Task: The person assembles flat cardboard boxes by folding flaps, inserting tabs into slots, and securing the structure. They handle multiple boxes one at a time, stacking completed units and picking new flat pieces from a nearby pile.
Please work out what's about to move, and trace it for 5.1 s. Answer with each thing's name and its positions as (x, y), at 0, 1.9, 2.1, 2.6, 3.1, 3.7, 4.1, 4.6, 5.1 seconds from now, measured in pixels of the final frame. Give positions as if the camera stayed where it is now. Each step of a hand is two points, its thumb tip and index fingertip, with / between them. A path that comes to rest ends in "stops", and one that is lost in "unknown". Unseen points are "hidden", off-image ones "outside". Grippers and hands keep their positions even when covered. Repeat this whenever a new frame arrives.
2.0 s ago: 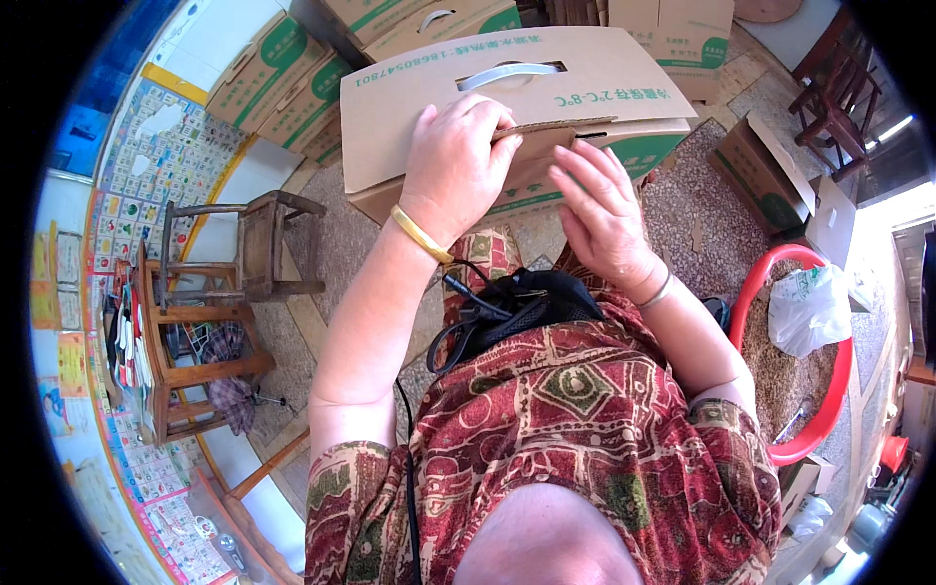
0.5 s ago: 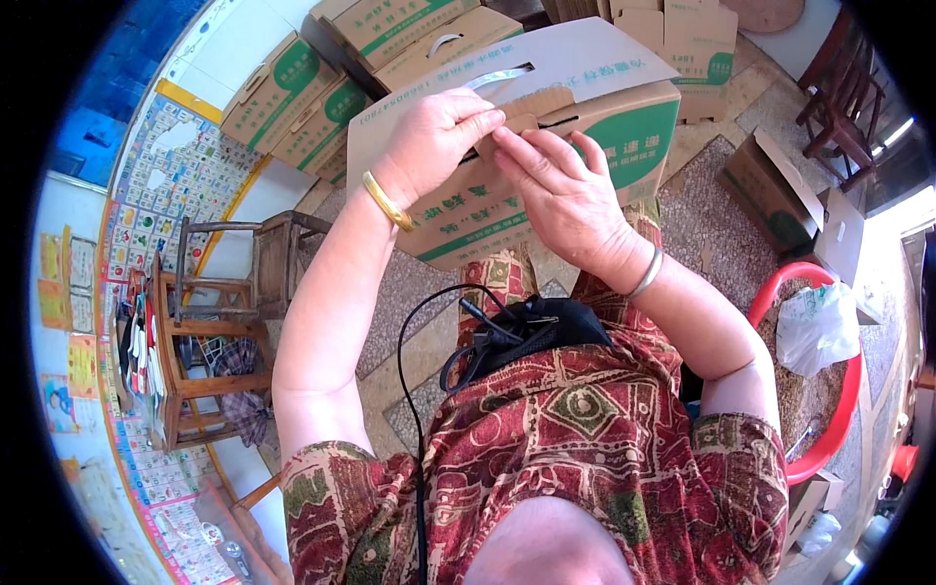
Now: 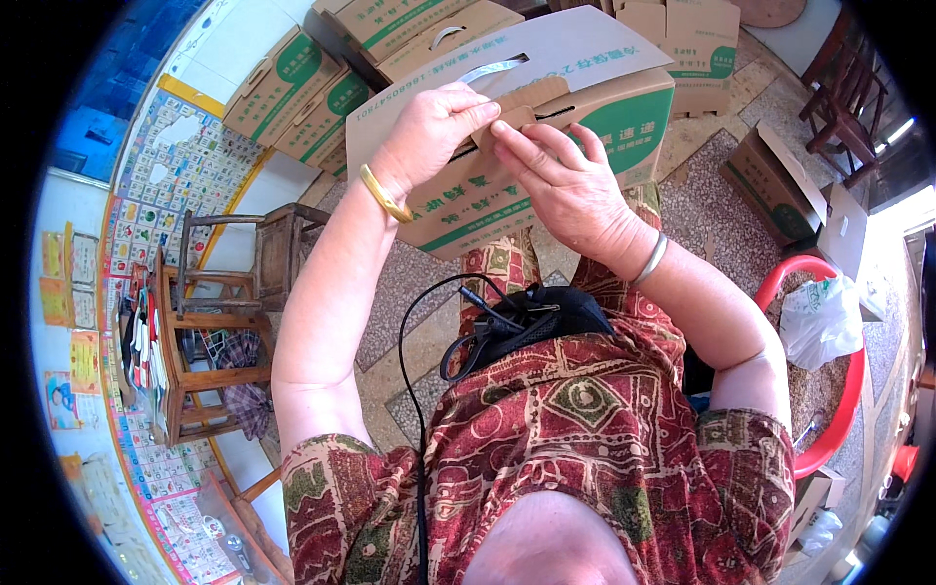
assembled cardboard box with green print and white handle: (512, 129) (491, 128) (488, 129) (493, 129) (490, 131) (489, 129) (489, 132) (486, 132) (479, 133)
left hand: (495, 111)/(495, 121) (515, 112)/(511, 123) (513, 113)/(510, 127) (521, 116)/(512, 128) (524, 114)/(515, 128) (525, 120)/(514, 130) (525, 126)/(499, 138) (501, 144)/(501, 136) (515, 153)/(519, 128)
right hand: (540, 188)/(504, 147) (544, 150)/(545, 124) (536, 142)/(535, 129) (537, 132)/(535, 146) (530, 136)/(541, 149) (530, 140)/(538, 148) (526, 139)/(539, 150) (537, 145)/(541, 137) (543, 137)/(551, 124)

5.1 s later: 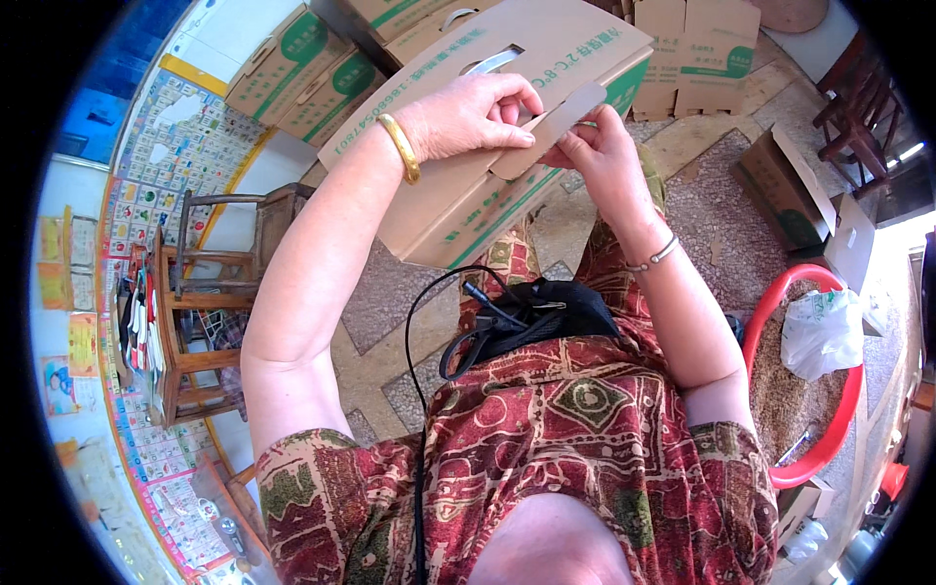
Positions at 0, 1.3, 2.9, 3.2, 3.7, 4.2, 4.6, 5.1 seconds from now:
assembled cardboard box with green print and white handle: (490, 120) (481, 114) (486, 143) (476, 146) (522, 132) (524, 139) (524, 134) (534, 132)
left hand: (527, 142)/(533, 116) (542, 124)/(522, 128) (470, 189)/(451, 178) (476, 190)/(459, 186) (527, 162)/(512, 142) (517, 205)/(498, 185) (529, 181)/(507, 136) (530, 177)/(506, 121)
right hand: (557, 128)/(566, 114) (562, 107)/(566, 106) (526, 289)/(534, 290) (522, 188)/(508, 157) (568, 148)/(566, 135) (581, 197)/(561, 184) (588, 198)/(559, 179) (562, 175)/(542, 105)

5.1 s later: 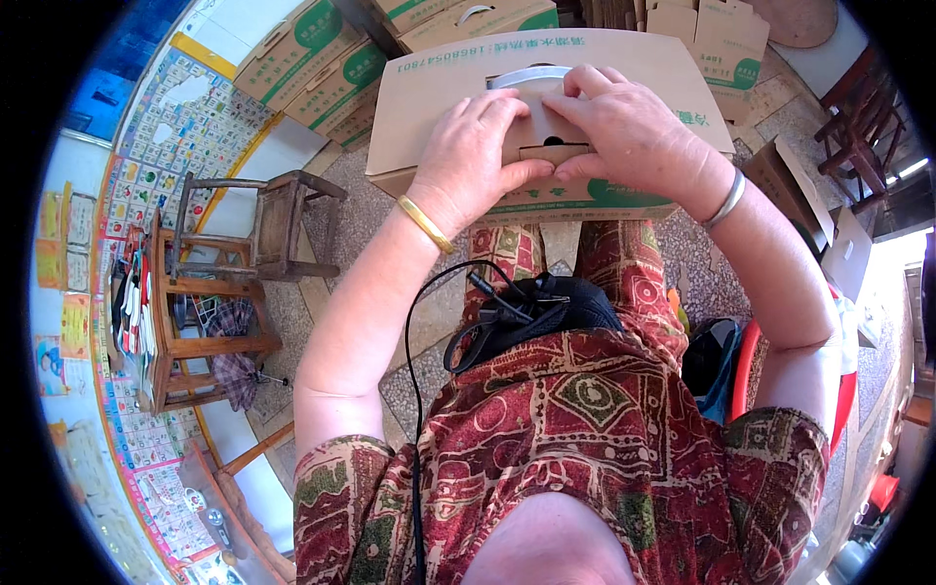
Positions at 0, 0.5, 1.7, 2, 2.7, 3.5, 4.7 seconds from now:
left hand: (542, 168)/(521, 112) (538, 162)/(526, 90) (531, 148)/(528, 94) (536, 148)/(524, 95) (533, 161)/(525, 123) (535, 176)/(530, 120) (561, 167)/(573, 120)
right hand: (573, 169)/(557, 99) (568, 161)/(547, 90) (577, 139)/(548, 112) (571, 141)/(549, 115) (570, 88)/(550, 64) (526, 67)/(548, 66) (560, 53)/(564, 47)

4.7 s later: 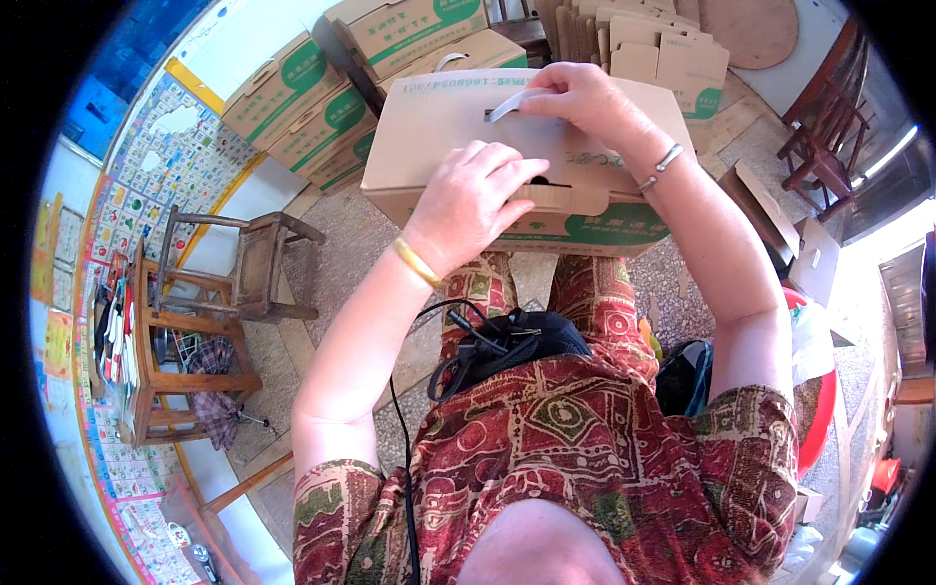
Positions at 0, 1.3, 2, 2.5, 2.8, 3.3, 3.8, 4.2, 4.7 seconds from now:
assembled cardboard box with green print and white handle: (529, 161) (620, 165) (616, 155) (611, 155) (609, 154) (602, 169) (483, 83) (405, 46) (430, 44)
left hand: (527, 210)/(537, 167) (640, 230)/(643, 176) (625, 198)/(621, 163) (601, 205)/(606, 167) (594, 157)/(590, 114) (582, 137)/(571, 125) (432, 39)/(429, 44) (343, 4)/(339, 8) outside
right hand: (526, 102)/(530, 97) (666, 129)/(668, 124) (633, 127)/(638, 116) (629, 135)/(631, 122) (633, 142)/(632, 123) (609, 134)/(602, 107) (683, 224)/(683, 210) (654, 269)/(654, 257) (660, 288)/(658, 275)

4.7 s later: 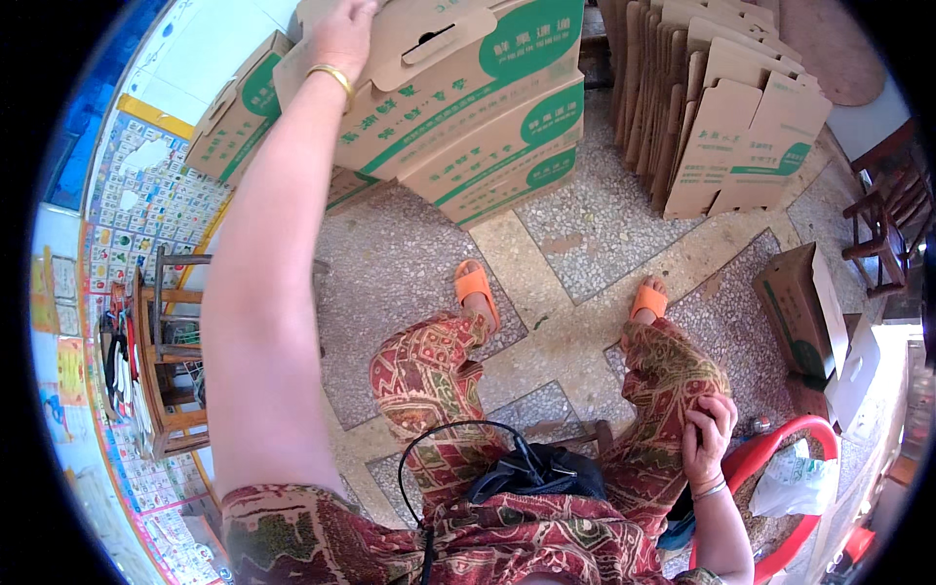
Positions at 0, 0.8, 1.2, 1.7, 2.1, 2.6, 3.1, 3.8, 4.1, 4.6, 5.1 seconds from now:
assembled cardboard box with green print and white handle: (446, 73) (416, 47) (445, 36) (437, 82) stops
left hand: (365, 2)/(362, 4) (351, 116)/(293, 114) (370, 88)/(348, 99) (391, 137)/(372, 136) (440, 265)/(434, 247) (517, 240)/(525, 232) (500, 232)/(516, 231) (455, 200)/(475, 195) (450, 196)/(469, 191) (468, 196)/(485, 190) (504, 191)/(518, 189)
right hand: (690, 425)/(692, 417) (682, 413)/(683, 407) (683, 421)/(684, 415) (676, 418)/(677, 413) (677, 401)/(675, 395) (674, 395)/(673, 387) (603, 295)/(594, 279) (492, 166)/(493, 158) (485, 154)/(496, 154) (488, 162)/(491, 165) (495, 159)/(493, 157)

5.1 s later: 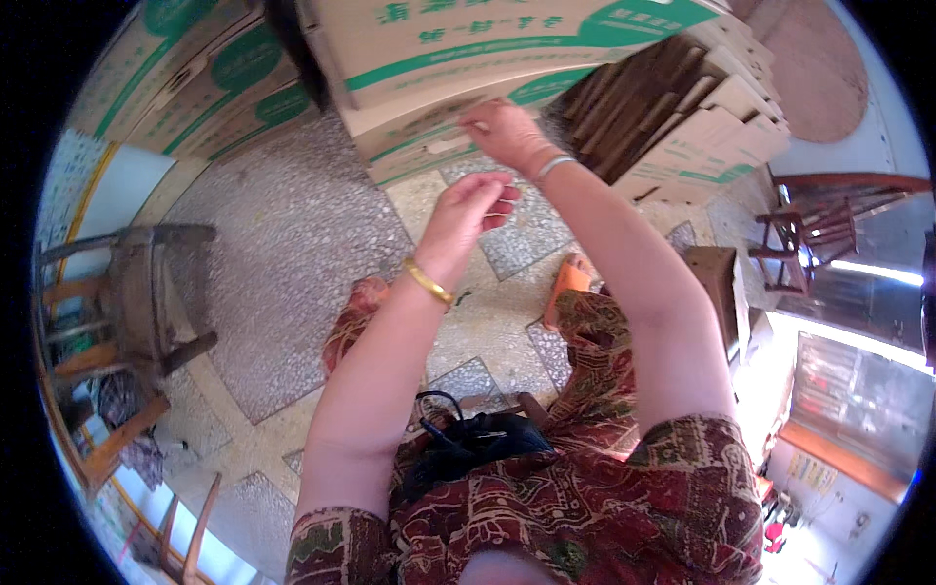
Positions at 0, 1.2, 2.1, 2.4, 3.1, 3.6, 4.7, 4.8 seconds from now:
flat folded cardboard box with green print: (705, 156) (705, 156) (705, 156) (705, 156) (700, 160) (704, 163) (624, 177) (602, 200)
left hand: (499, 183)/(511, 180) (489, 183)/(503, 180) (515, 180)/(525, 180) (520, 180)/(530, 180) (539, 177)/(546, 178) (538, 178)/(547, 180) (526, 212)/(518, 187) (525, 228)/(519, 207)
right hand: (470, 126)/(464, 121) (629, 32)/(632, 19) (664, 139)/(665, 121) (684, 138)/(679, 118) (703, 132)/(702, 110) (721, 136)/(716, 130) (560, 233)/(559, 233) (524, 269)/(521, 269)

